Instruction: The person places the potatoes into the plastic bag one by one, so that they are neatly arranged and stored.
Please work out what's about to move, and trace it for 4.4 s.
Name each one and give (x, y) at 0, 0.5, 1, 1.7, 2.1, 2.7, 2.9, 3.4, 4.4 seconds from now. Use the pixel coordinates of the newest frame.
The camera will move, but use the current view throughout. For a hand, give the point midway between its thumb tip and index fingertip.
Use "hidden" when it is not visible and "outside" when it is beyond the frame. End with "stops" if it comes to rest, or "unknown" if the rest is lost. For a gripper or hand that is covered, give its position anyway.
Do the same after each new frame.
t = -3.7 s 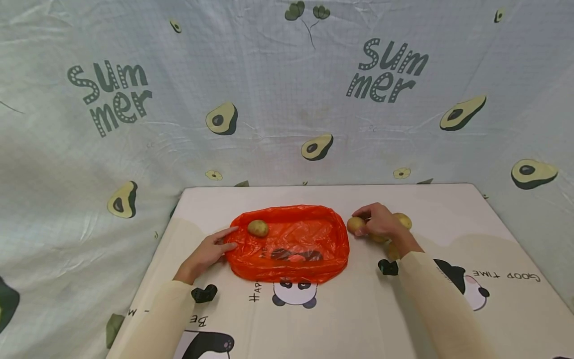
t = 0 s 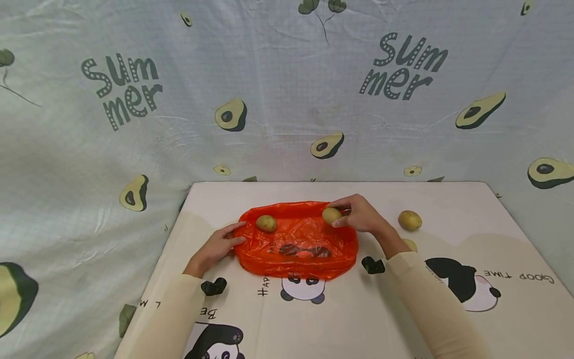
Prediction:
small round yellow potato: (332, 215) (327, 216) (323, 215) (317, 215) (314, 215) (310, 215) (308, 216) (305, 217) (300, 218)
right hand: (326, 215) (322, 215) (318, 215) (312, 214) (308, 215) (304, 216) (303, 216) (299, 217) (293, 219)

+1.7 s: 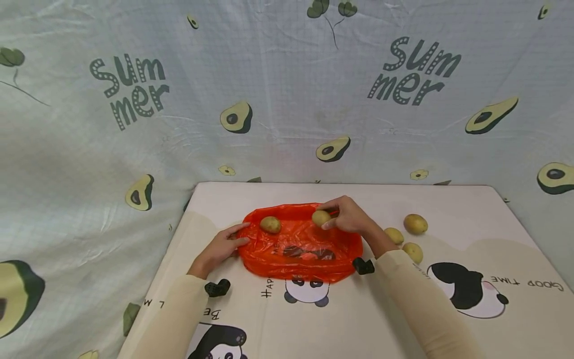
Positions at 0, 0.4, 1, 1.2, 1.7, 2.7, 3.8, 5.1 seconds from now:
small round yellow potato: (321, 218) (318, 219) (314, 219) (313, 219) (309, 220) (304, 221) (296, 223) (295, 223)
right hand: (316, 218) (313, 219) (308, 219) (307, 220) (303, 220) (297, 222) (290, 223) (289, 222)

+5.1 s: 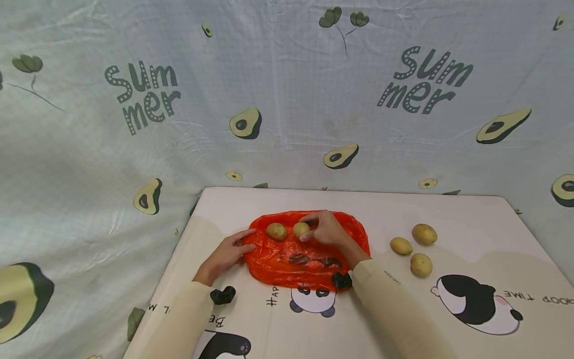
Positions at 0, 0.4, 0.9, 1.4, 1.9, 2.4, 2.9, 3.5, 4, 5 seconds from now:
right hand: (295, 229) (294, 230) (294, 230) (295, 229) (293, 230) (292, 232) (293, 232) (293, 232) (296, 230) (320, 227)

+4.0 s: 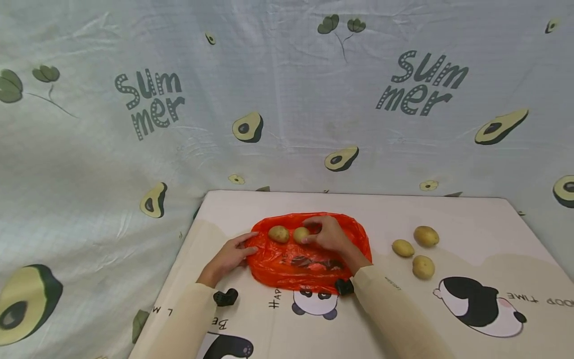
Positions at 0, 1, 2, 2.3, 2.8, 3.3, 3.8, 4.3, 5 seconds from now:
right hand: (297, 231) (321, 228) (354, 225) (366, 223) (383, 219) (399, 221) (414, 222) (423, 225) (429, 228)

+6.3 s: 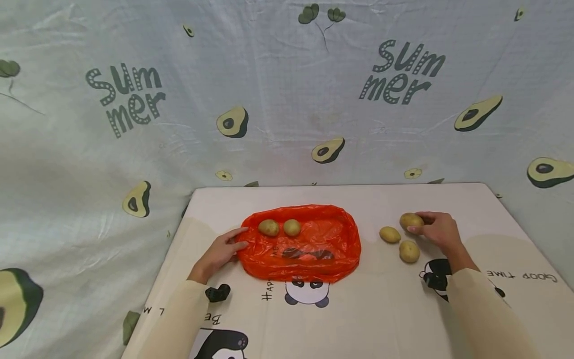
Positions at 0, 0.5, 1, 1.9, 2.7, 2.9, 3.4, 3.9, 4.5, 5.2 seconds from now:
large oval yellow potato: (412, 222) (411, 220) (409, 220) (405, 219) (398, 218) (397, 218) (392, 218) (387, 219) (383, 218) (378, 219)
right hand: (409, 221) (407, 220) (405, 220) (401, 219) (393, 219) (392, 219) (389, 219) (383, 220) (380, 220) (375, 220)

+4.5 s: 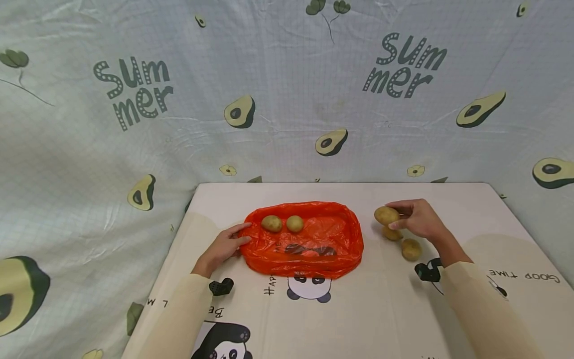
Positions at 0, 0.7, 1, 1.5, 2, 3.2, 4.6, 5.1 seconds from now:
large oval yellow potato: (387, 215) (382, 216) (379, 215) (375, 214) (371, 214) (357, 213) (337, 215) (333, 215)
right hand: (383, 217) (378, 217) (376, 216) (371, 215) (366, 215) (354, 214) (334, 216) (330, 216)

